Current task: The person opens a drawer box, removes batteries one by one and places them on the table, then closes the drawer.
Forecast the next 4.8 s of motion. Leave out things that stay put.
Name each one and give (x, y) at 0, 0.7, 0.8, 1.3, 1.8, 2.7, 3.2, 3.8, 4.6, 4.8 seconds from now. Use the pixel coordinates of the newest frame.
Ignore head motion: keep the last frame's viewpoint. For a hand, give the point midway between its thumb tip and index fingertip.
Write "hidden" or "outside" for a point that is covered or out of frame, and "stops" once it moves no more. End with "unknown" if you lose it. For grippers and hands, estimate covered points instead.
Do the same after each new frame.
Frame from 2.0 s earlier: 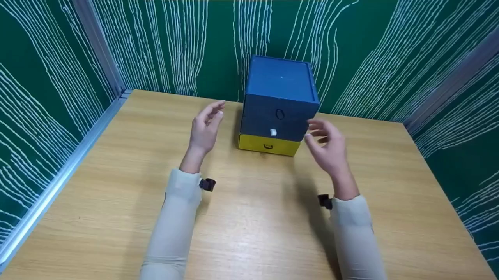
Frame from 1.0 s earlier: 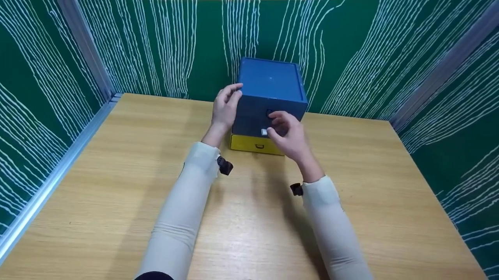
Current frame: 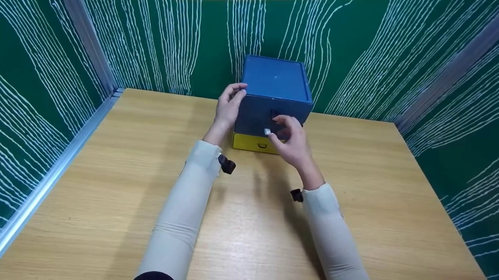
blue drawer with black loop handle: (274, 114) (273, 116) (274, 116) (273, 118) (274, 119) (274, 123) (275, 126) (275, 128) stops
right hand: (281, 125) (282, 128) (282, 129) (283, 129) (286, 132) (287, 142) (287, 147) (286, 149) (286, 155) (287, 156)

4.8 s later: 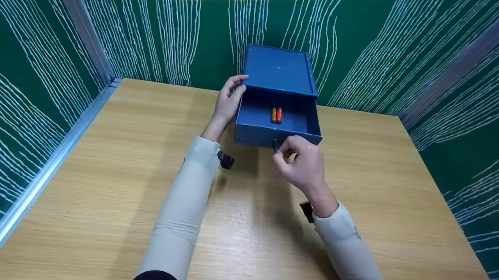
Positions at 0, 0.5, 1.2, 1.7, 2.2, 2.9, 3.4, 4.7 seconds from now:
right hand: (290, 151) (291, 154) (300, 145) (311, 117) (297, 110) (289, 114) (287, 117) (289, 118)

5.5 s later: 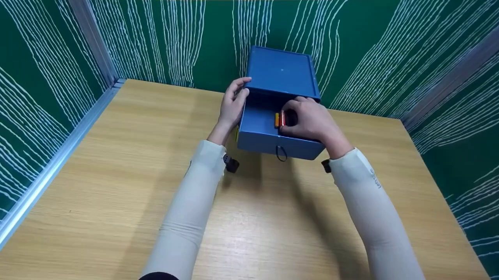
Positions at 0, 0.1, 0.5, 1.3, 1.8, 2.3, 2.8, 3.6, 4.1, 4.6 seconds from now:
red battery: (282, 118) (282, 117) (283, 115) (286, 110) (295, 108) (306, 106) (313, 107) (319, 112) (321, 113) (326, 113)
right hand: (292, 119) (292, 118) (291, 115) (295, 111) (303, 109) (314, 107) (320, 107) (327, 112) (329, 113) (335, 113)

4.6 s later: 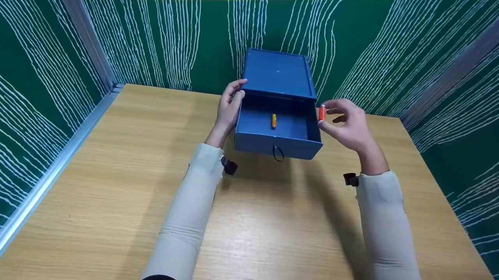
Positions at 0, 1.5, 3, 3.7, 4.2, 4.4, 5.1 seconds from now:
right hand: (330, 113) (328, 123) (325, 131) (327, 135) (326, 138) (325, 140) (324, 144)

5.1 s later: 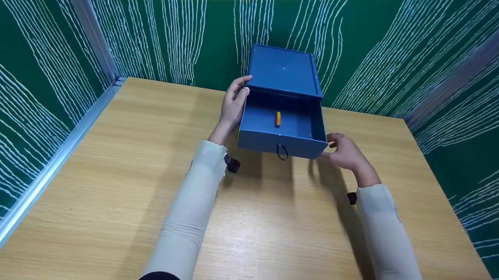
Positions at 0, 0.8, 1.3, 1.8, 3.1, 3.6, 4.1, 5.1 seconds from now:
right hand: (328, 144) (329, 151) (329, 156) (328, 160) (327, 162) (326, 161) (330, 141) (341, 109)

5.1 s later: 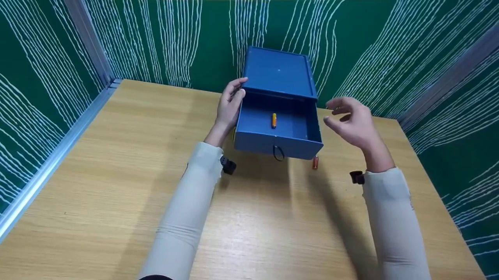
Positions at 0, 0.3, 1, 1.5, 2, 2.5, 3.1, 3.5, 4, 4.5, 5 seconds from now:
right hand: (335, 110) (328, 106) (315, 105) (306, 107) (289, 112) (286, 120) stops

